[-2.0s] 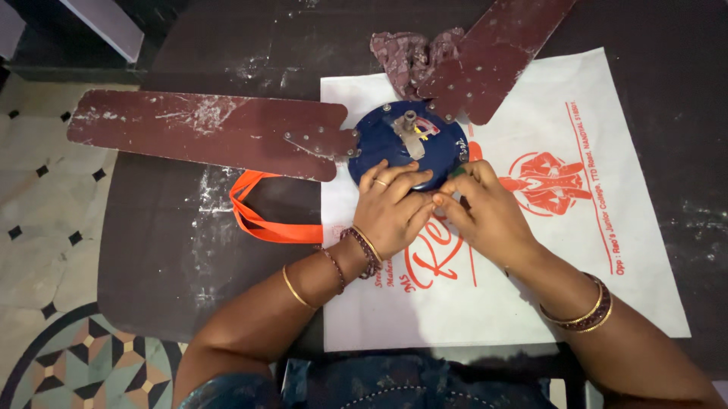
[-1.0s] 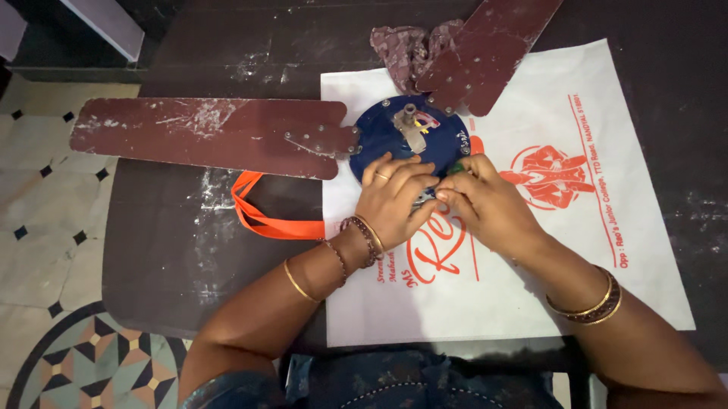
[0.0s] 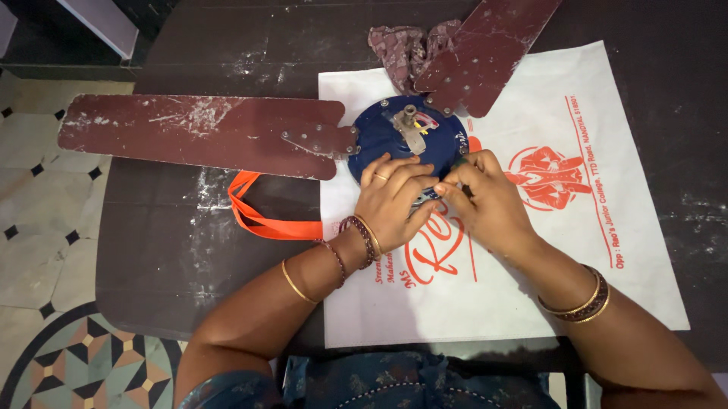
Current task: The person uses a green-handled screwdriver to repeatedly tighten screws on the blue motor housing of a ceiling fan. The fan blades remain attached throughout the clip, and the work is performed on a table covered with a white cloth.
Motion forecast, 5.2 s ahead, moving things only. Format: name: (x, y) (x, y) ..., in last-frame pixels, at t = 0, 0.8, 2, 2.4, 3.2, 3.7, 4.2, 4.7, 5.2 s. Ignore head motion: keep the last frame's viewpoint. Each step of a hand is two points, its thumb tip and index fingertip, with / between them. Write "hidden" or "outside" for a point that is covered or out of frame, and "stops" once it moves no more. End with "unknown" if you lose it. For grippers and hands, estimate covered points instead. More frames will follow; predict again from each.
green-handled screwdriver: (460, 165) (460, 163) (488, 147) (479, 147) (468, 145) (472, 143) (465, 140) (478, 144) (467, 147)
right hand: (438, 189)/(449, 185) (444, 186)/(446, 181) (489, 135)/(508, 108) (480, 134)/(493, 110) (452, 148)/(459, 99) (473, 143)/(477, 103) (472, 138)/(480, 98) (448, 131)/(476, 105) (441, 144)/(463, 89)

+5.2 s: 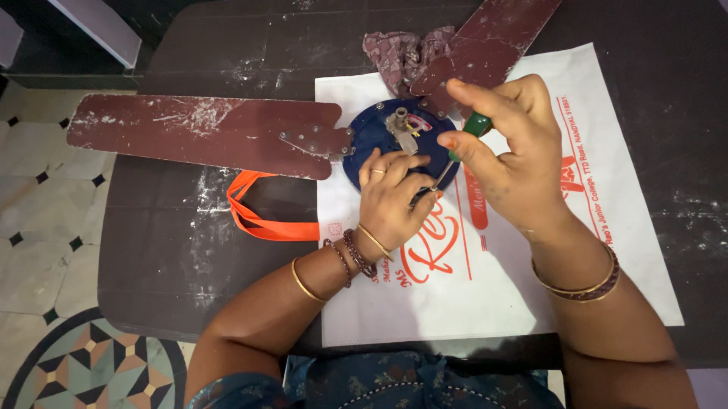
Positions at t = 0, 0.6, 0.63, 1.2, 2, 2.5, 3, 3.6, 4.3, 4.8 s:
green-handled screwdriver: (463, 145) (458, 140) (457, 140) (461, 143) (463, 170) (464, 181) (462, 183) (463, 182) (461, 191) (500, 150)
right hand: (437, 144)/(457, 89) (462, 134)/(457, 87) (459, 136)/(455, 89) (444, 139)/(460, 102) (452, 151)/(438, 143) (447, 192)/(442, 179) (442, 194)/(442, 181) (445, 191)/(443, 182) (452, 197)/(437, 188) (496, 161)/(484, 123)

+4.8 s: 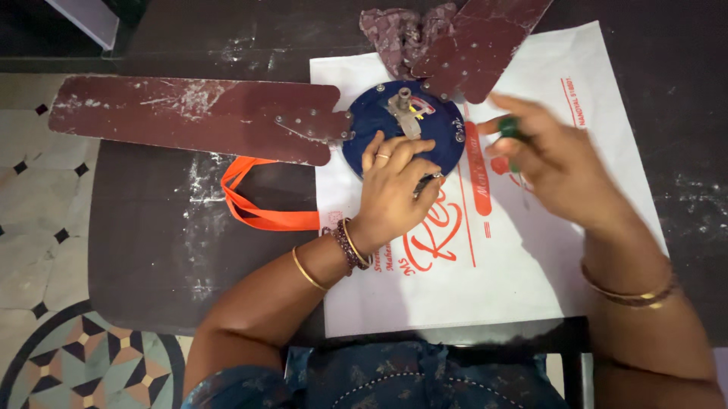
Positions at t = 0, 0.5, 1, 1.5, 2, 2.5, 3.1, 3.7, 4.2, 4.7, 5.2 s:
green-handled screwdriver: (508, 134) (492, 143) (497, 137) (490, 135) (482, 137) (469, 137) (466, 140) (468, 141) (460, 143) (468, 143) (471, 137)
right hand: (503, 146)/(491, 106) (504, 136)/(509, 107) (517, 132)/(527, 97) (505, 130)/(509, 97) (475, 135)/(489, 93) (474, 134)/(465, 89) (478, 138)/(465, 100) (457, 156)/(479, 110) (474, 137)/(467, 103) (457, 150)/(487, 115) (458, 147)/(470, 115)

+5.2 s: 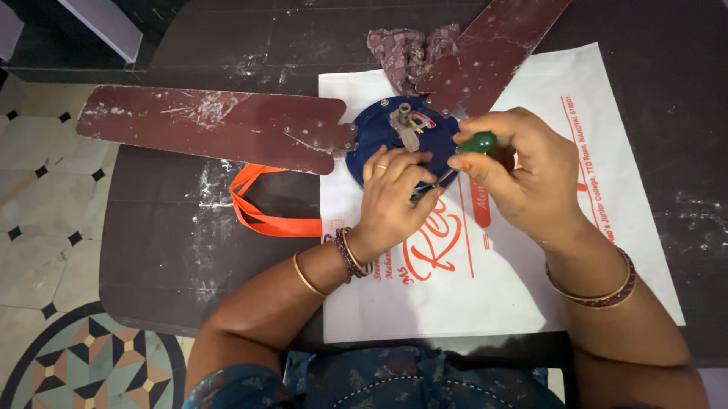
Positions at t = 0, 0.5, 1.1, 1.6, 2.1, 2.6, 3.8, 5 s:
left hand: (439, 193)/(430, 181) (438, 193)/(432, 183) (438, 193)/(431, 183) (438, 190)/(432, 183) (429, 189)/(435, 179) (434, 187)/(436, 182) (440, 193)/(435, 184) (423, 192)/(433, 186)
right hand: (456, 159)/(468, 129) (468, 148)/(461, 110) (464, 144)/(499, 109) (462, 146)/(461, 109) (455, 146)/(492, 106) (468, 134)/(473, 97) (462, 148)/(503, 109) (477, 151)/(470, 110)

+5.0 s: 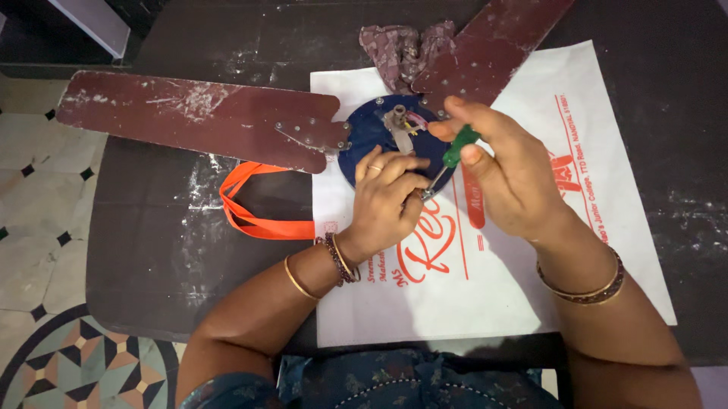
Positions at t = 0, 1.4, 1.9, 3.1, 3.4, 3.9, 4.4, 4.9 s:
green-handled screwdriver: (455, 152) (457, 154) (443, 161) (455, 145) (455, 148) (453, 151) (442, 162) (460, 149)
left hand: (415, 192)/(425, 186) (432, 193)/(429, 187) (425, 191)/(431, 181) (433, 190)/(434, 177) stops
right hand: (467, 152)/(460, 110) (436, 162)/(467, 116) (442, 165)/(454, 134) (441, 150)/(479, 117) (440, 146)/(449, 108) (432, 162)/(466, 125) (446, 168)/(430, 124) (442, 143)/(479, 112)

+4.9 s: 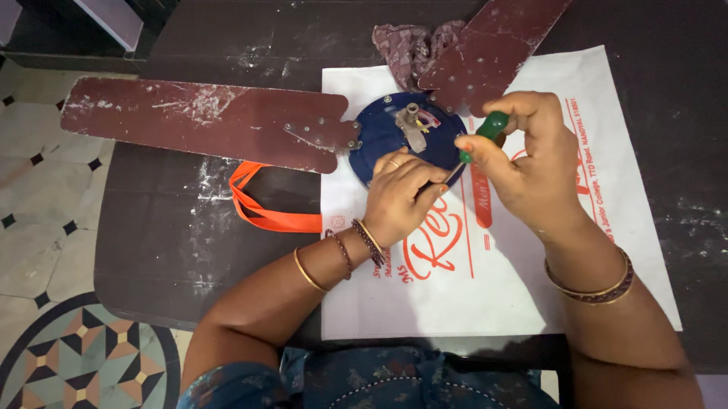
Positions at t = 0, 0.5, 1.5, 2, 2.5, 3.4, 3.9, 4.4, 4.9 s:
green-handled screwdriver: (474, 145) (459, 161) (468, 143) (458, 147) (474, 138) (473, 138) (484, 131) (490, 143) (481, 136)
left hand: (443, 187)/(441, 179) (439, 188)/(445, 178) (428, 185)/(443, 174) (432, 206)/(449, 166) (431, 200)/(453, 156) (435, 201)/(453, 155) (433, 200)/(455, 153) (448, 196)/(456, 156) (446, 195)/(455, 153)
right hand: (457, 139)/(495, 108) (465, 157)/(449, 120) (472, 135)/(475, 98) (460, 153)/(453, 118) (464, 135)/(482, 100) (477, 135)/(478, 96) (476, 122)/(498, 91) (494, 148)/(487, 118) (483, 135)/(485, 93)

